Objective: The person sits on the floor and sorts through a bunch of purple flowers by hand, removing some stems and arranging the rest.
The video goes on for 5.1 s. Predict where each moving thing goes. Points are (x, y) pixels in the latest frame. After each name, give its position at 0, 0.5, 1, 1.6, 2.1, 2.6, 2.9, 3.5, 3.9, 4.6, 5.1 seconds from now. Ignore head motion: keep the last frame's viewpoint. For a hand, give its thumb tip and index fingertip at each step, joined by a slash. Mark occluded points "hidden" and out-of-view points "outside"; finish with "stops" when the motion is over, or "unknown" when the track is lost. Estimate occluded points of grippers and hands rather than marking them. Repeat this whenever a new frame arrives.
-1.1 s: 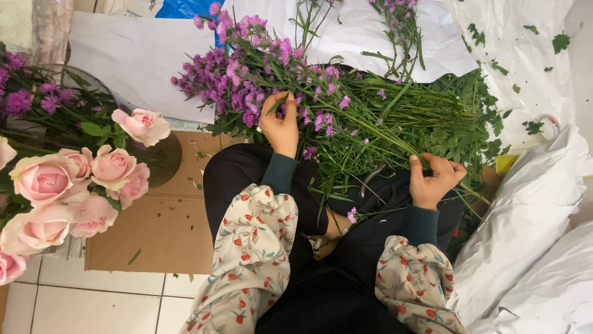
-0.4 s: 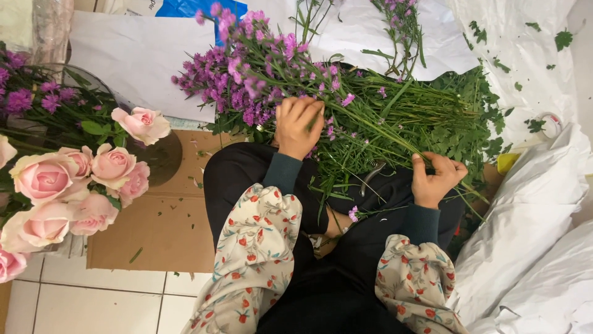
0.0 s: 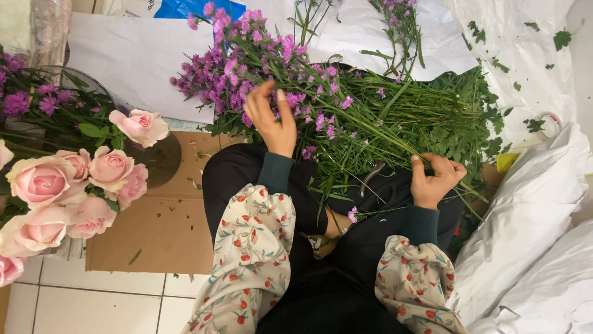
long-stemmed purple flower spray: (320, 96) (322, 99) (320, 95) (316, 114) (319, 114) (320, 114) (319, 107) (365, 66) (323, 90) (295, 108) (278, 98)
left hand: (277, 92)/(272, 82) (287, 91)/(286, 100) (273, 107)/(279, 109) (312, 102)/(309, 84) (328, 118)/(333, 111) (329, 121)/(335, 113) (315, 115)/(323, 113) (361, 162)/(361, 156) (367, 153)/(366, 113) (352, 134)/(352, 126) (330, 115)/(333, 113)
right hand: (418, 155)/(420, 158) (416, 154)/(420, 158) (417, 154)/(419, 158) (409, 154)/(411, 155) (408, 155)/(411, 158) (411, 154)/(412, 155) (411, 152)/(413, 153) (429, 134)/(427, 132) (397, 136)/(390, 138) (372, 147)/(371, 138) (383, 153)/(392, 124)

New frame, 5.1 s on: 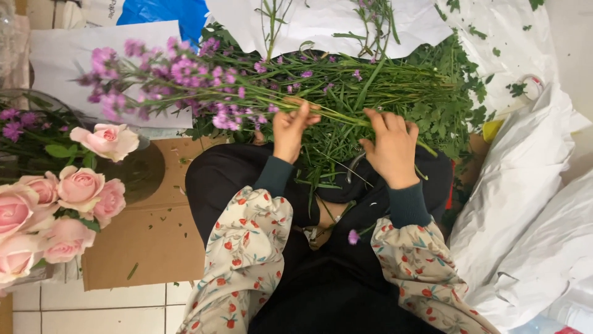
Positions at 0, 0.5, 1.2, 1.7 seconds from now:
long-stemmed purple flower spray: (250, 97) (248, 90) (253, 95) (251, 82)
left hand: (306, 108)/(309, 106) (286, 93)/(288, 92) (304, 103)/(307, 103) (300, 89)/(295, 74)
right hand: (363, 141)/(368, 111) (412, 129)/(423, 121) (446, 128)/(444, 129) (406, 130)/(407, 134)

